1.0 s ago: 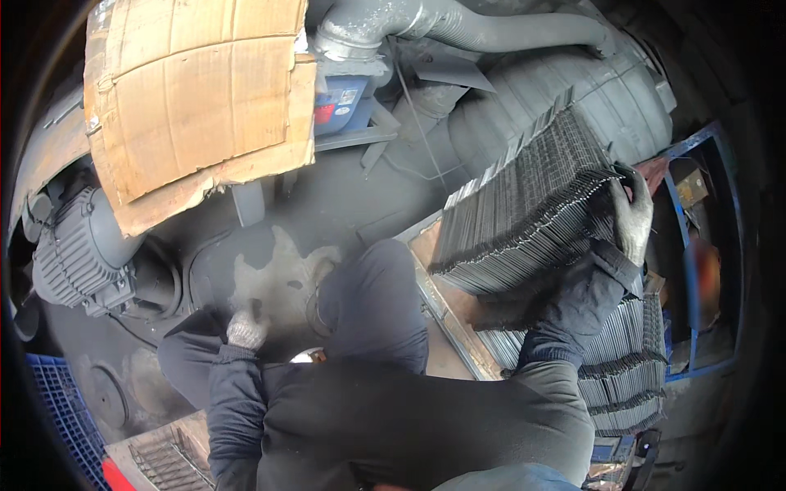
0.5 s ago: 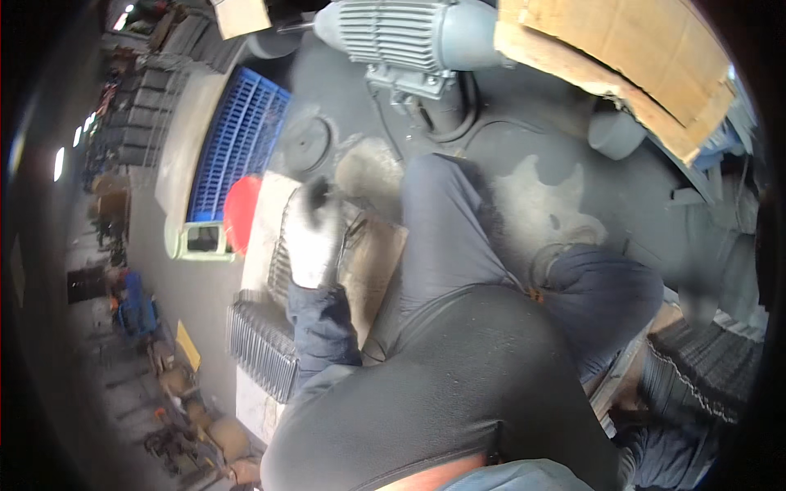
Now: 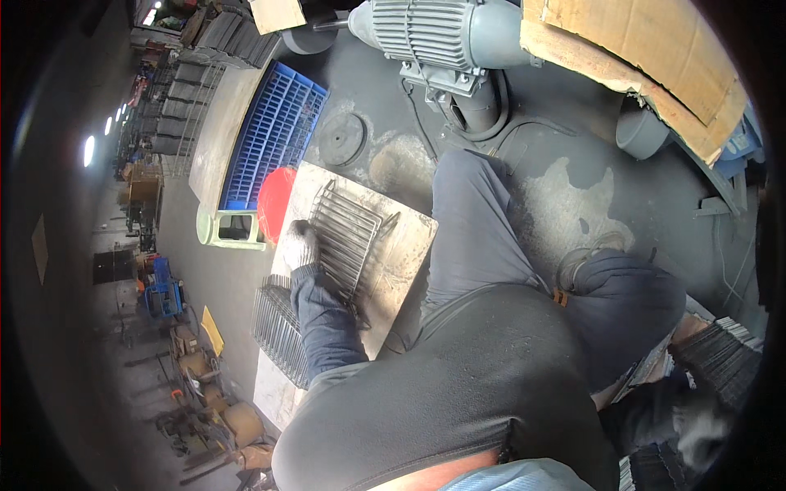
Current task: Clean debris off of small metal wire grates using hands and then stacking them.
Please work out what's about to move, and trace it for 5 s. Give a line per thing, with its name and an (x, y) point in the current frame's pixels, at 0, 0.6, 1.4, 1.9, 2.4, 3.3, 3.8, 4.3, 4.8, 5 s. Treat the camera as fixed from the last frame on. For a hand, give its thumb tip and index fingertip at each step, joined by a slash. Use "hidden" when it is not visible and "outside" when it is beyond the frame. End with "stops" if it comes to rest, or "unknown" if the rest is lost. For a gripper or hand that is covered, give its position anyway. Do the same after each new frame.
small metal wire grate: (343, 239) (510, 213) (603, 184) (609, 189) (616, 193) (621, 202) (603, 183) (577, 178) (598, 187) (555, 176)
left hand: (305, 227)/(304, 224) (496, 189)/(514, 152) (571, 156)/(564, 162) (581, 168)/(573, 171) (587, 175)/(579, 180) (608, 170)/(601, 176) (581, 161)/(574, 170) (551, 154)/(549, 158) (566, 163)/(568, 159) (514, 146)/(514, 150)

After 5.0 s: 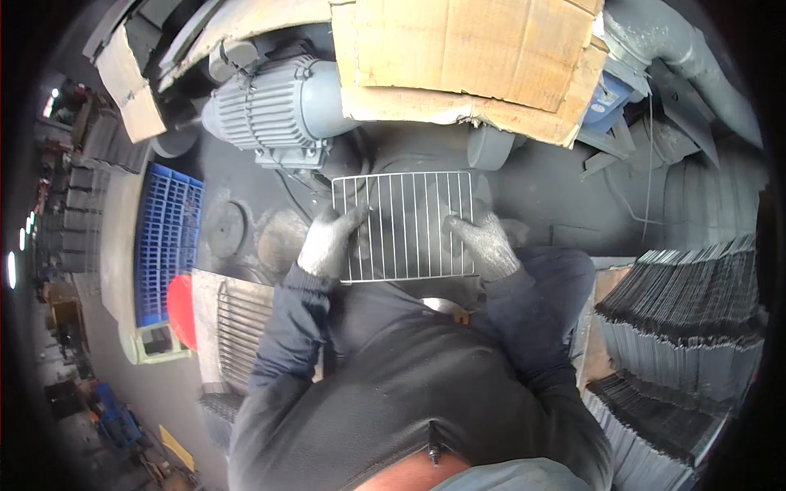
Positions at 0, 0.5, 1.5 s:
small metal wire grate: (407, 227) (470, 235) (490, 232)
left hand: (366, 208)/(368, 210) (429, 241)/(392, 202) (458, 204)/(451, 196)
right hand: (454, 221)/(457, 208) (501, 251)/(503, 233) (533, 248)/(542, 226)

